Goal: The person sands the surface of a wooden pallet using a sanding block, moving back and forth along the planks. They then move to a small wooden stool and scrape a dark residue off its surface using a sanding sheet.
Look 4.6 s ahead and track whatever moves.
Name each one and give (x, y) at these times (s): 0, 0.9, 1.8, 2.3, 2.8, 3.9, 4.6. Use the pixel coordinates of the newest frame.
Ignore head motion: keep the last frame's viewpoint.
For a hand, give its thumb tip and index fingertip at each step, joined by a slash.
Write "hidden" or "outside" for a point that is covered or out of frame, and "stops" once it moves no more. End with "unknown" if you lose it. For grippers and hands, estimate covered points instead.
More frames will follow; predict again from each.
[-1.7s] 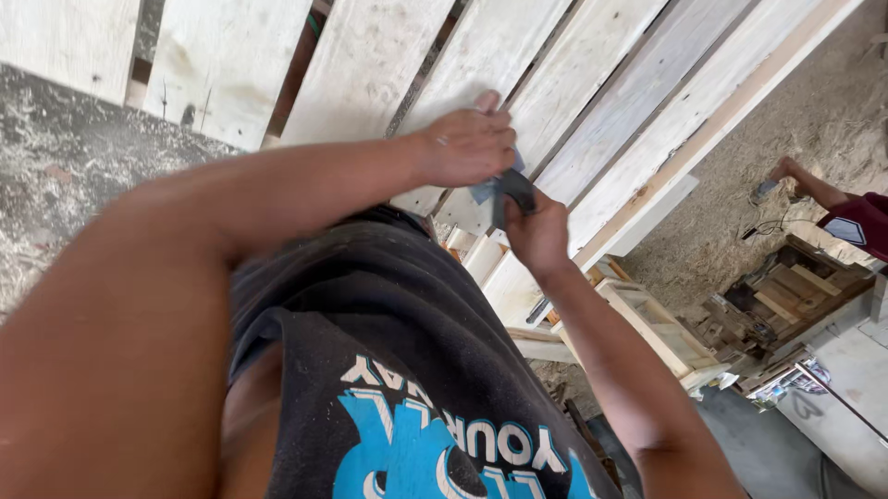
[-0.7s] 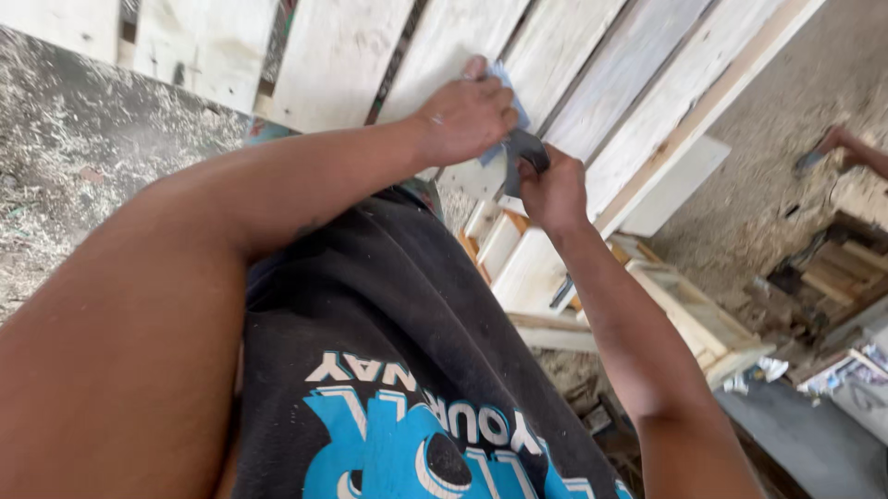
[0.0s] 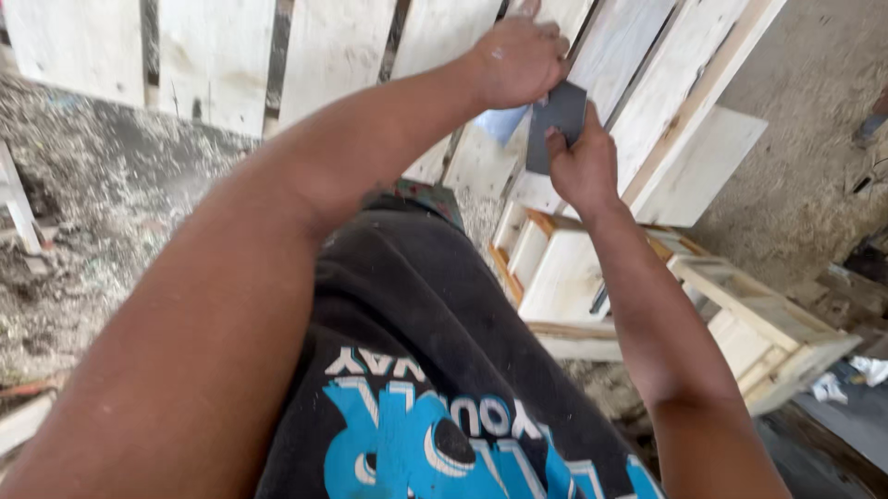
larger dark grey square scraper sheet: (555, 128) (528, 107) (520, 77) (537, 105) (494, 106) (505, 112) (463, 110)
left hand: (540, 109)/(540, 91) (453, 86)/(477, 14) (428, 53)/(433, 47) (421, 29)/(422, 36) (452, 40)/(424, 44) (399, 62)/(391, 53) (420, 89)/(425, 87)
right hand: (553, 142)/(565, 125) (528, 83)/(533, 69) (518, 58)/(527, 58) (526, 79)/(544, 71) (489, 94)/(496, 88) (493, 89)/(496, 81) (447, 97)/(443, 87)

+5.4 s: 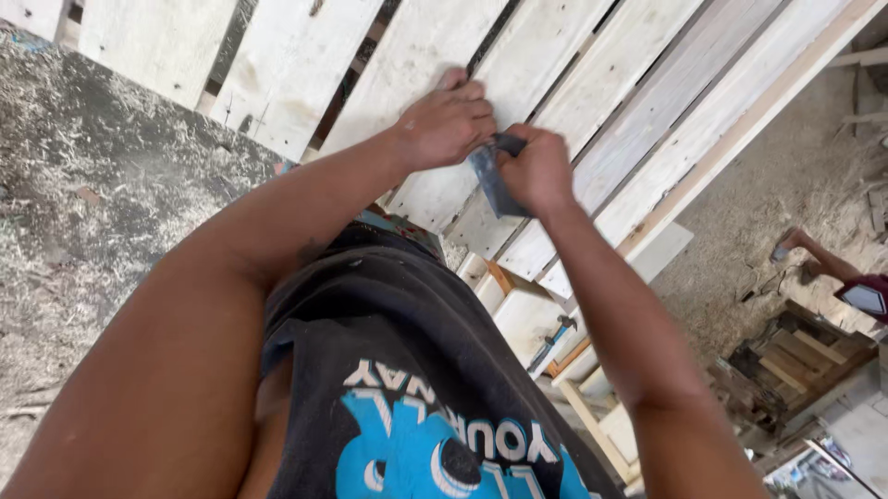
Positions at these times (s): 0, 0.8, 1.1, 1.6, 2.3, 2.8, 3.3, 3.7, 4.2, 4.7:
small light blue-grey square scraper sheet: (488, 169) (488, 169) (488, 169) (488, 169) (488, 169) (488, 169) (520, 235) (570, 441) (562, 477) outside
larger dark grey square scraper sheet: (506, 176) (516, 169) (496, 179) (527, 191) (547, 161) (508, 290) (469, 392) (466, 422) outside outside
left hand: (486, 144)/(477, 139) (500, 130)/(498, 121) (465, 144)/(464, 139) (505, 166)/(503, 159) (526, 152)/(525, 148) (510, 186)/(563, 152) (537, 257)/(551, 247) (582, 466)/(586, 456) outside/(581, 481) outside
right hand: (498, 157)/(500, 148) (501, 137)/(510, 135) (479, 160)/(482, 151) (515, 178)/(515, 159) (547, 172)/(546, 160) (510, 283)/(514, 273) (465, 399)/(498, 398) (441, 411)/(483, 406) outside/(490, 497) outside

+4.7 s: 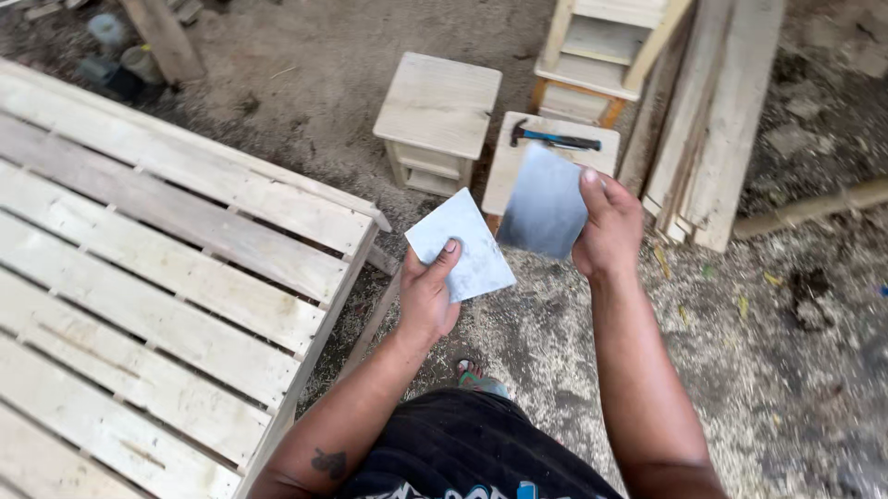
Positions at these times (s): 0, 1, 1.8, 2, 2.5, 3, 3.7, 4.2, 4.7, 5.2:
small light blue-grey square scraper sheet: (461, 247) (370, 206) (336, 283) (384, 257) (408, 252) (294, 263) (213, 292) (93, 311) (144, 320) (64, 313)
larger dark grey square scraper sheet: (545, 202) (448, 260) (508, 277) (501, 271) (521, 235) (462, 284) (241, 322) (154, 355) (178, 280) (78, 331)
left hand: (452, 244)/(450, 222) (361, 220)/(359, 194) (315, 275)/(322, 258) (364, 256)/(360, 233) (388, 242)/(384, 219) (263, 244)/(316, 210) (203, 305)/(246, 241) (53, 325)/(128, 262) (123, 312)/(161, 277) (57, 327)/(100, 287)
right hand: (589, 171)/(569, 166) (465, 287)/(439, 269) (515, 275)/(510, 264) (518, 256)/(511, 233) (518, 226)/(523, 216) (466, 297)/(454, 293) (306, 348)/(257, 327) (183, 359)/(121, 334) (172, 293)/(170, 278) (100, 328)/(64, 314)

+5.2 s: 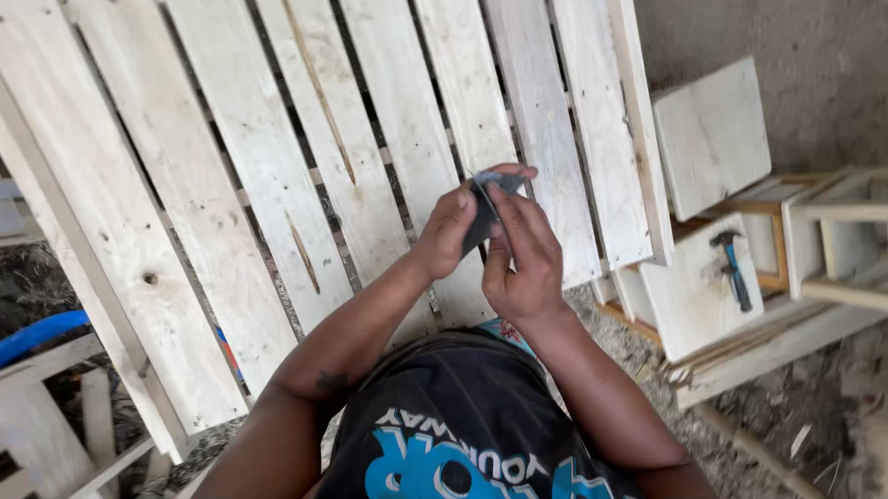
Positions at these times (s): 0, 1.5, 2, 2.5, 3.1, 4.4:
small light blue-grey square scraper sheet: (491, 191) (479, 233) (475, 245) stops
larger dark grey square scraper sheet: (479, 219) (574, 305) (592, 359) (588, 346) (519, 290) (570, 266)
left hand: (469, 196)/(519, 174) (454, 215)/(459, 218) (356, 182)/(332, 143) (408, 206)/(396, 164) (465, 270)/(449, 258) (355, 402)/(348, 422)
right hand: (498, 237)/(494, 195) (591, 296)/(582, 288) (583, 345)/(593, 351) (589, 335)/(596, 340) (525, 286)/(529, 270) (571, 253)/(571, 254)

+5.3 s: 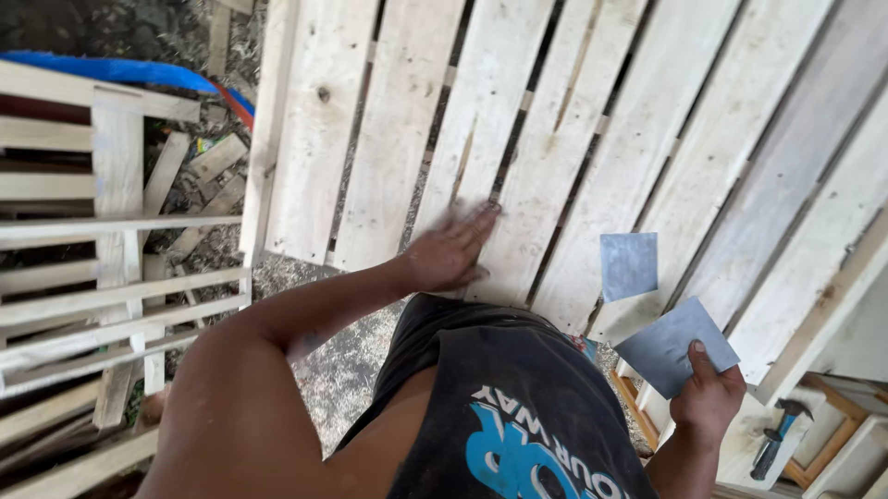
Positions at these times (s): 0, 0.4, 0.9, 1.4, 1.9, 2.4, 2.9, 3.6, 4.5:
larger dark grey square scraper sheet: (677, 348) (671, 326) (672, 326) (675, 308) (685, 292) (685, 312) (661, 300) (671, 339) (663, 321)
left hand: (485, 265)/(484, 217) (491, 201)/(495, 187) (325, 94)/(317, 110) (324, 81)/(326, 104) (319, 78)/(327, 90) (324, 81)/(327, 98) (329, 87)/(316, 94) (334, 84)/(315, 81) (330, 124)/(325, 92)
right hand: (700, 345)/(703, 334) (681, 325)/(693, 311) (684, 323)/(696, 305) (689, 305)/(704, 283) (698, 292)/(710, 270) (699, 314)/(711, 298) (679, 301)/(687, 283) (682, 340)/(692, 327) (685, 327)/(693, 309)

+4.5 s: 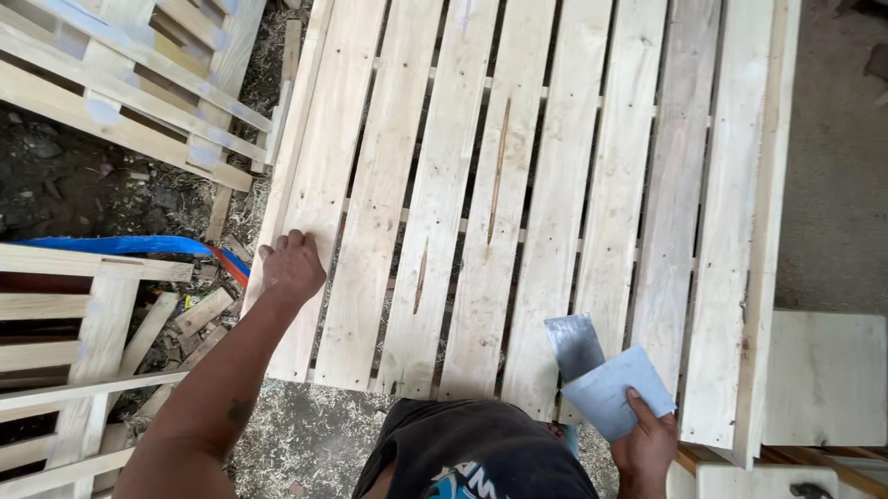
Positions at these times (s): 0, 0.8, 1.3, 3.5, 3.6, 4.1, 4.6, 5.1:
larger dark grey square scraper sheet: (619, 395) (647, 395) (634, 395) hidden hidden (617, 397) (601, 357) (616, 367)
left hand: (310, 265)/(307, 243) (250, 225)/(279, 225) (338, 230)/(328, 253) (280, 237)/(258, 227) (289, 244)/(257, 227) (428, 248)/(431, 240) (554, 324)/(570, 287) (541, 318)/(561, 281)
right hand: (636, 395)/(640, 379) (663, 396)/(668, 375) (649, 394)/(654, 370) (591, 318)/(589, 320) (584, 303)/(582, 307) (620, 389)/(627, 380) (604, 352)/(609, 347) (611, 350)/(617, 343)

